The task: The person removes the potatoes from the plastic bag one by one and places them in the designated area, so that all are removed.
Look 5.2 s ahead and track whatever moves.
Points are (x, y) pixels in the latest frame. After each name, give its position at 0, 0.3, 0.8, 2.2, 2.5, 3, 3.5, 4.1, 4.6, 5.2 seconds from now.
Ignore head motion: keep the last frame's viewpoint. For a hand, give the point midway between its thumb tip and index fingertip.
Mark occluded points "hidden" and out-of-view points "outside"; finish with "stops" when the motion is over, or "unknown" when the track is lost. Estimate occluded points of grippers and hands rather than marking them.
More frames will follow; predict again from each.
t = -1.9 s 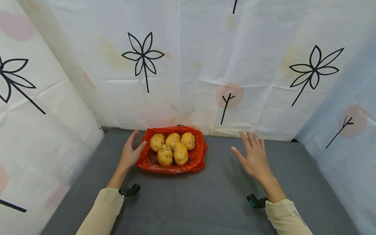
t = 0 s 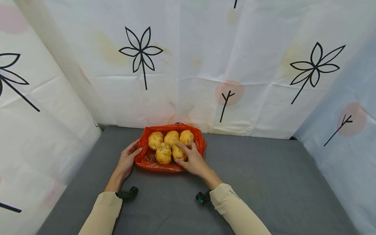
yellow potato: (179, 152) (178, 152) (180, 150) (216, 142) stops
right hand: (174, 152) (173, 153) (175, 150) (212, 140) (214, 142) (212, 141) (212, 141) (212, 141) (212, 139) (198, 140)

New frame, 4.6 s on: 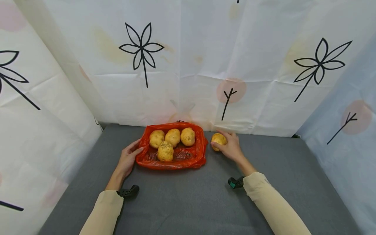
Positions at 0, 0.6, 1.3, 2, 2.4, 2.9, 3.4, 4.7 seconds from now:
speckled yellow potato: (165, 151) (165, 151) (165, 151) (165, 151) (166, 152) (166, 153) (167, 152) (183, 146)
right hand: (214, 137) (200, 139) (174, 147) (160, 150) (160, 152) (161, 152) (162, 152) (181, 144)

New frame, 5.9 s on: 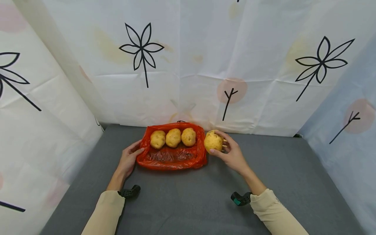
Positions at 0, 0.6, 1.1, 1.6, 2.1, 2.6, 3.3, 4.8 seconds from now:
speckled yellow potato: (213, 142) (229, 139) (237, 140) (238, 143) stops
right hand: (212, 141) (229, 137) (237, 137) (238, 139) (237, 139) (236, 140) (236, 140) (240, 139)

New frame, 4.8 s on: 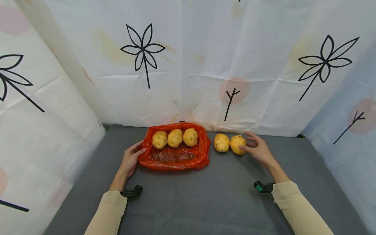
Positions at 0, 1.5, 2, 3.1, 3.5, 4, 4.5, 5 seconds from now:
right hand: (242, 139) (214, 137) (201, 135) (190, 131) (188, 133) (186, 133) (185, 134) (185, 136)

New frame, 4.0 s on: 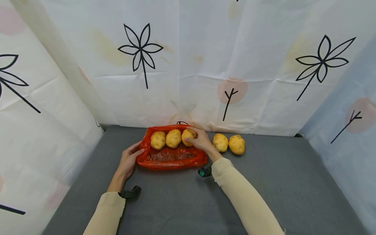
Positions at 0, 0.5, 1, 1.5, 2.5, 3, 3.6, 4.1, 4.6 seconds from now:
yellow potato: (189, 138) (188, 137) (189, 138) (190, 136) (202, 136) (213, 137) (229, 138) (239, 139) (249, 139)
right hand: (185, 133) (184, 135) (183, 136) (186, 135) (199, 134) (211, 135) (227, 136) (239, 136) (249, 135)

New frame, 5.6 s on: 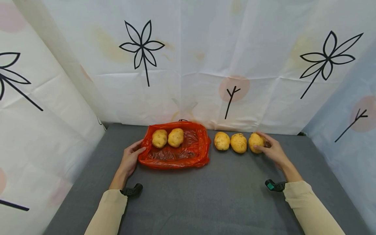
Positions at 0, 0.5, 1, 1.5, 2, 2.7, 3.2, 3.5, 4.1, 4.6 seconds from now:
right hand: (255, 138) (253, 139) (256, 138) (256, 138) (257, 138) (258, 135) (253, 134) (245, 134) (228, 135) (213, 134)

